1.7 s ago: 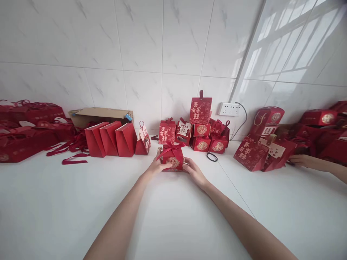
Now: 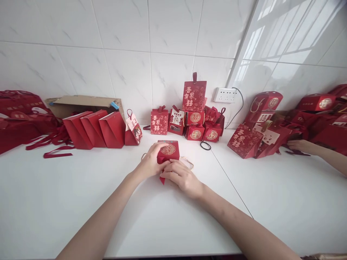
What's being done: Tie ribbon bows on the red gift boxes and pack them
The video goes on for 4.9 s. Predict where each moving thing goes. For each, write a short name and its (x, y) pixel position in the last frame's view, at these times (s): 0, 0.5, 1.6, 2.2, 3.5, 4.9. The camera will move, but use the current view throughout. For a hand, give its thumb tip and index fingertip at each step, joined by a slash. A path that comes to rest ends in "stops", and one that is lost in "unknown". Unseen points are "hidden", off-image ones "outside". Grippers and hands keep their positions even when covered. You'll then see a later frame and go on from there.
left hand: (167, 159)/(168, 147) (157, 144)/(160, 144) (171, 157)/(164, 138) (174, 159)/(173, 157) (170, 156)/(169, 156) (170, 154)/(167, 154)
right hand: (166, 177)/(159, 177) (179, 157)/(179, 148) (164, 175)/(157, 174) (163, 177)/(158, 180) (159, 183)/(156, 187) (184, 165)/(192, 168)

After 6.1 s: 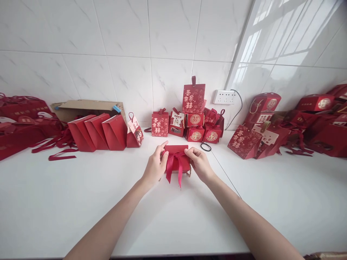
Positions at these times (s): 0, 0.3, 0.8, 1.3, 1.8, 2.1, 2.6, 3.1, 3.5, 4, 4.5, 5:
left hand: (167, 152)/(168, 154) (168, 151)/(168, 154) (164, 150)/(166, 147) (169, 153)/(171, 156) (171, 156)/(172, 157) (171, 156)/(173, 157) (173, 156)/(174, 157) (172, 156)/(174, 157) (172, 156)/(173, 158) (172, 157)/(173, 159) (173, 158)/(166, 151) (166, 152)/(164, 157)
right hand: (185, 149)/(189, 157) (181, 158)/(186, 156) (172, 171)/(167, 173) (169, 177)/(164, 180) (174, 176)/(173, 179) (187, 154)/(194, 169) (178, 163)/(193, 174) (181, 171)/(187, 182) (183, 176)/(187, 184) (189, 181)/(193, 188) (180, 152)/(186, 157) (180, 153)/(185, 158)

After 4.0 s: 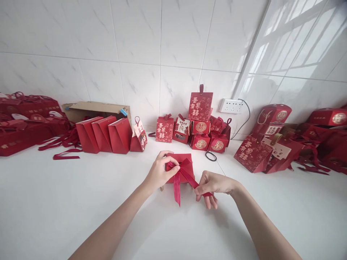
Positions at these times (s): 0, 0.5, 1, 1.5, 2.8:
left hand: (177, 165)/(178, 167) (178, 166)/(170, 158) (171, 160)/(168, 164) (169, 159)/(168, 161) (171, 158)/(169, 160)
right hand: (194, 193)/(198, 201) (185, 161)/(191, 166) (186, 161)/(191, 167) (189, 159)/(194, 167) (180, 177)/(192, 146)

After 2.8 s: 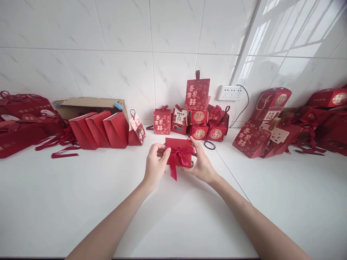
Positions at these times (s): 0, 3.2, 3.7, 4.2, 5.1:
red gift box with ribbon bow and gold lettering: hidden hidden (136, 163) (147, 156) (162, 147)

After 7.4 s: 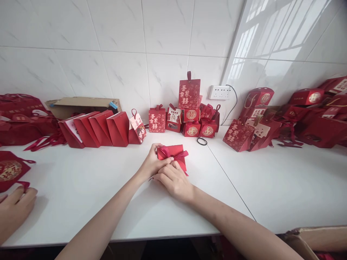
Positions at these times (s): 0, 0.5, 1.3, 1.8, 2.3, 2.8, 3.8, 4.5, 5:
left hand: (172, 158)/(163, 147) (171, 158)/(163, 147) (171, 158)/(163, 147) (171, 157)/(164, 147) (172, 159)/(164, 147) (172, 159)/(164, 147) (163, 151)/(160, 152) (163, 149)/(160, 156) (162, 154)/(158, 153)
right hand: (158, 175)/(154, 178) (160, 177)/(157, 182) (159, 181)/(156, 187) (171, 173)/(171, 171) (178, 175)/(186, 183) (186, 163)/(195, 168) (180, 151)/(188, 156) (180, 153)/(188, 157) (184, 150)/(191, 156)

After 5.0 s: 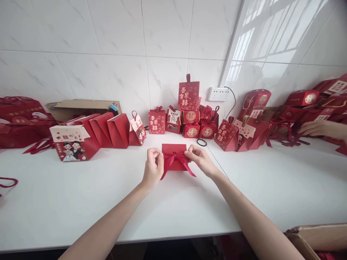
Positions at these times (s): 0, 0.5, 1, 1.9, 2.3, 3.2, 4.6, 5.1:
red gift box with ribbon bow and gold lettering: (175, 157) (175, 157) (175, 155) (177, 157) (177, 158) (174, 157) outside outside
left hand: (163, 155)/(159, 155) (161, 155)/(157, 156) (165, 158)/(163, 158) (164, 158)/(162, 159) (165, 156)/(161, 156) (175, 172)/(178, 175) unknown
right hand: (185, 151)/(192, 157) (186, 150)/(193, 157) (172, 168)/(169, 158) (171, 189)/(172, 182) (180, 175)/(184, 140) (176, 175)/(190, 144) outside outside

